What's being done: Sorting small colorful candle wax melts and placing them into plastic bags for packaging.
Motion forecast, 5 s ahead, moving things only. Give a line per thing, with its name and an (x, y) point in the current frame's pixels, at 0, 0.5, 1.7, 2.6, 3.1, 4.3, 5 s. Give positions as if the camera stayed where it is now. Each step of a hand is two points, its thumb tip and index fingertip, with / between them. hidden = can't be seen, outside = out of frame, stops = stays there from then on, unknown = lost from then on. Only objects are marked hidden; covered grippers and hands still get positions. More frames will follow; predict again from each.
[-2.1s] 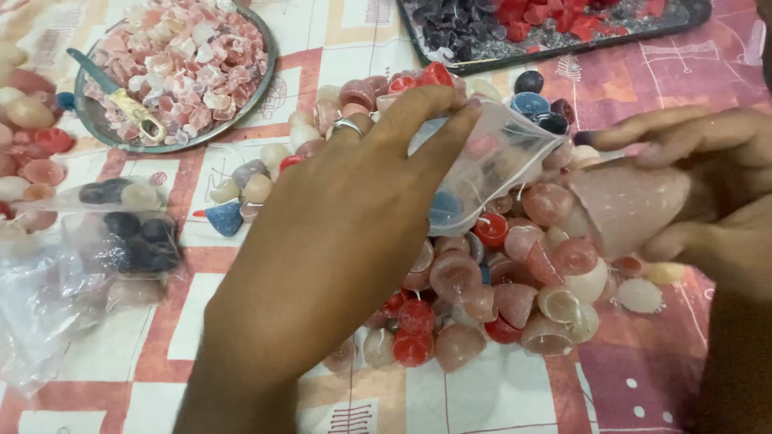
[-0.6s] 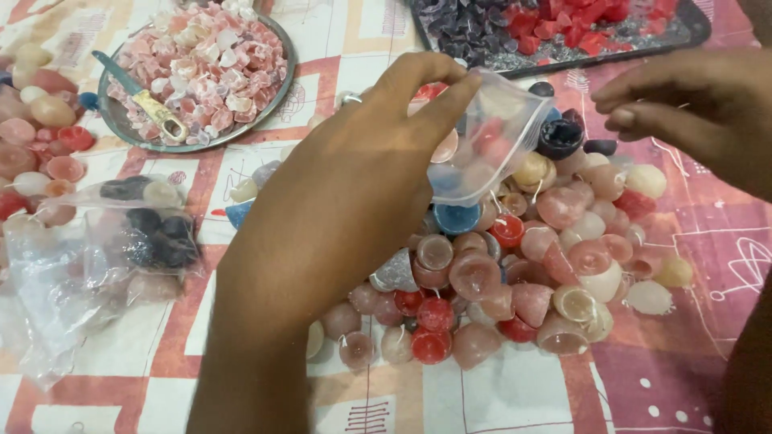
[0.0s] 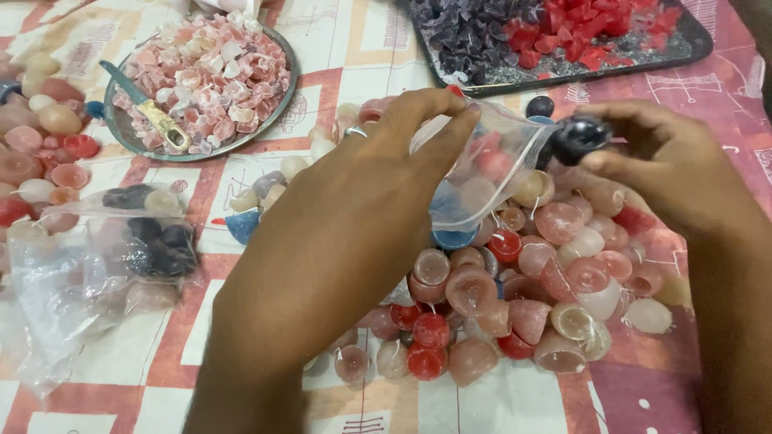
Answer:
small clear zip bag: (485, 163) (454, 154) (478, 154) (449, 175) (467, 161) (488, 169) (488, 169)
dark navy wax candle: (579, 139) (476, 167) hidden hidden hidden hidden hidden
dusty pink wax candle: (472, 291) (472, 291) (463, 303) (473, 159) (461, 173) (448, 196) (450, 198)
grey wax candle: (399, 292) (399, 292) (399, 292) (399, 292) (399, 292) (401, 290) (611, 191)
left hand: (389, 213)/(461, 111) (391, 202)/(437, 119) (390, 189)/(455, 107) (390, 197)/(435, 110) (403, 186)/(456, 109) (410, 207)/(465, 120) (414, 196)/(467, 119)
right hand: (576, 174)/(578, 117) (481, 200)/(474, 125) (511, 332)/(486, 304) (491, 201)/(479, 113) (479, 195)/(464, 157) (417, 318)/(379, 284) (550, 256)/(527, 181)

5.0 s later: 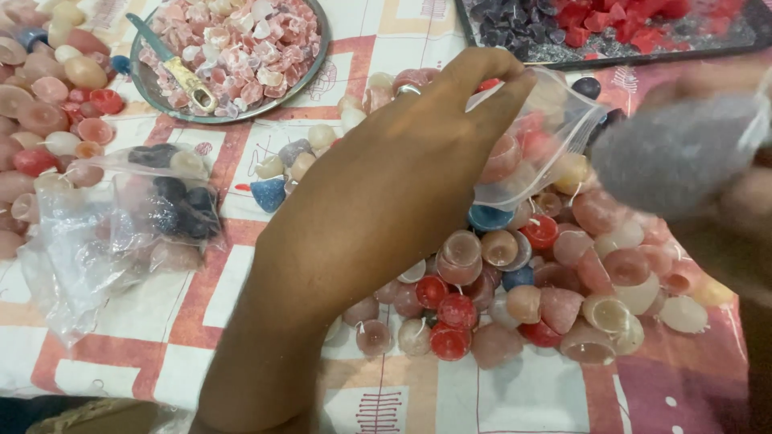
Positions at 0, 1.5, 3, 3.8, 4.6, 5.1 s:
small clear zip bag: (534, 135) (541, 105) (494, 158) (531, 146) (531, 159) (506, 162)
dark navy wax candle: hidden (460, 211) (457, 128) hidden hidden hidden
grey wax candle: (675, 157) (471, 152) (455, 161) hidden hidden (494, 159)
left hand: (452, 162)/(517, 80) (496, 60)/outside (468, 187)/(461, 154) (474, 159)/(486, 136) (488, 152)/(507, 109) (485, 186)/(483, 164)
right hand: (592, 230)/(574, 150) (687, 21)/(721, 18) (567, 194)/(564, 175) (610, 154)/(625, 145) (577, 201)/(579, 165) (583, 186)/(587, 167)

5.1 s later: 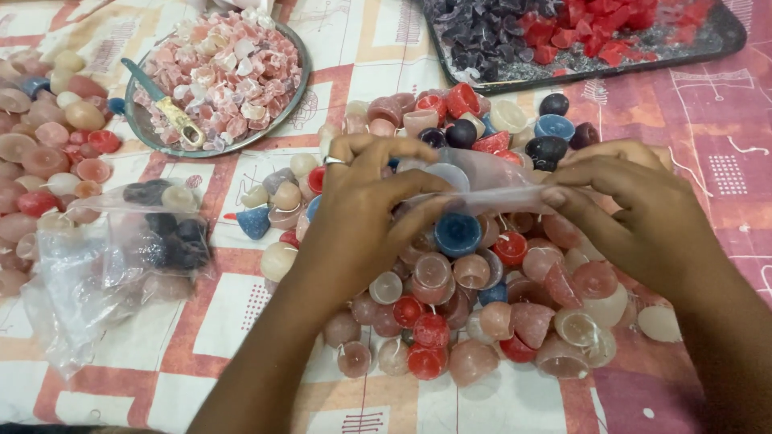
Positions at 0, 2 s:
small clear zip bag: (470, 181) (127, 134)
grey wax candle: (444, 183) (92, 176)
left hand: (446, 207)/(443, 185) (35, 153)/(37, 164)
right hand: (549, 201)/(554, 182) (583, 161)/(590, 139)

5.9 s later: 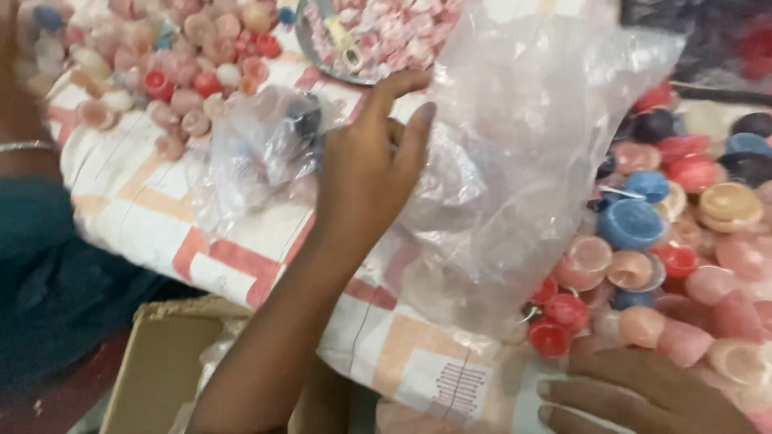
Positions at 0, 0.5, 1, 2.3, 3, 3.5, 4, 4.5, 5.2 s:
large clear plastic bag: (525, 169) (622, 162) (681, 127) (752, 86) (749, 187) (752, 150) outside outside outside
left hand: (424, 114)/(417, 77) (545, 114)/(560, 101) (569, 177)/(603, 96) (705, 206)/(759, 157) (752, 307)/outside (759, 264)/outside (686, 99)/outside (666, 108)/outside (669, 109)/outside
right hand: (659, 419)/(649, 382) (637, 280)/(645, 254) (702, 242)/(755, 212) (682, 233)/(705, 188) (641, 241)/(664, 201) (649, 246)/(642, 197) outside (756, 261)/(747, 227) outside

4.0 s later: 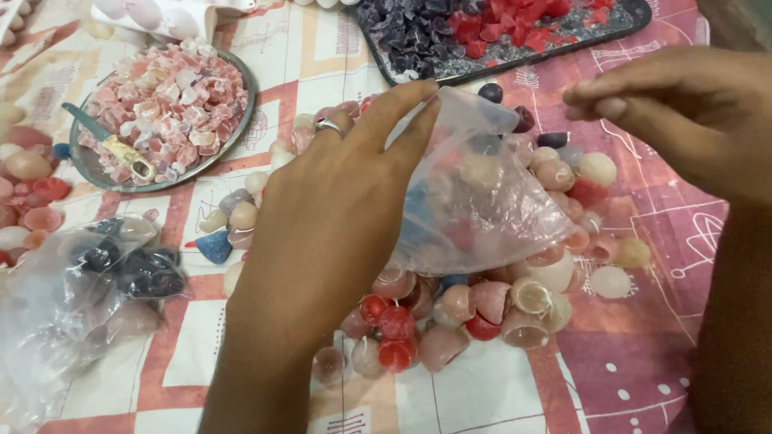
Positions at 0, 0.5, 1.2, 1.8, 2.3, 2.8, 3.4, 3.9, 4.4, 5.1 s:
large clear plastic bag: (476, 187) (488, 175) (460, 184) (437, 137) (444, 176) (458, 163) (466, 171) (447, 182) (434, 189) (442, 157)
left hand: (374, 174)/(418, 108) (370, 182)/(428, 100) (376, 179)/(429, 97) (388, 165)/(423, 85) (368, 162)/(410, 79) (361, 173)/(410, 85) (364, 180)/(419, 91) (368, 183)/(420, 94) (376, 166)/(417, 80) (356, 163)/(397, 76)
right hand: (591, 125)/(571, 114) (544, 234)/(532, 204) (492, 174)/(463, 129) (436, 161)/(420, 140) (470, 140)/(448, 127) (542, 217)/(550, 187) (543, 223)/(553, 188) (469, 197)/(445, 123) (411, 153)/(386, 137) (599, 149)/(555, 145)

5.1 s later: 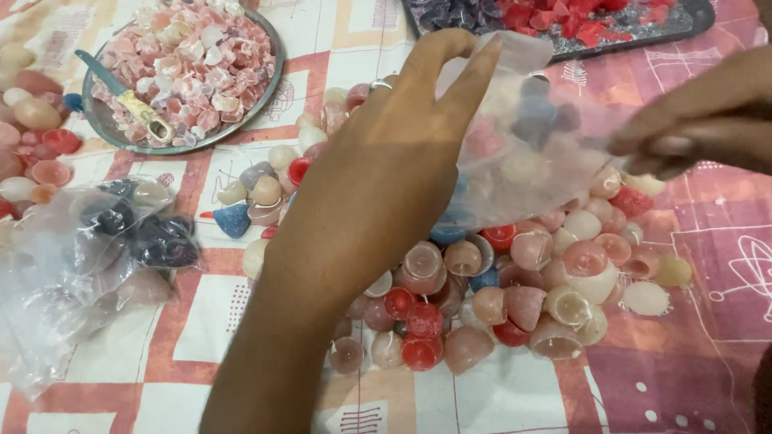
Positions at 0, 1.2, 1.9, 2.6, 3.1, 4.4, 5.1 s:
large clear plastic bag: (525, 139) (537, 136) (539, 130) (532, 123) (518, 132) (490, 170) (520, 146)
left hand: (425, 139)/(489, 45) (427, 143)/(485, 57) (432, 137)/(487, 49) (423, 141)/(478, 50) (423, 151)/(478, 57) (427, 147)/(486, 70) (411, 158)/(480, 56)
right hand: (664, 147)/(614, 140) (486, 238)/(484, 203) (481, 258)/(452, 230) (514, 258)/(499, 253) unknown

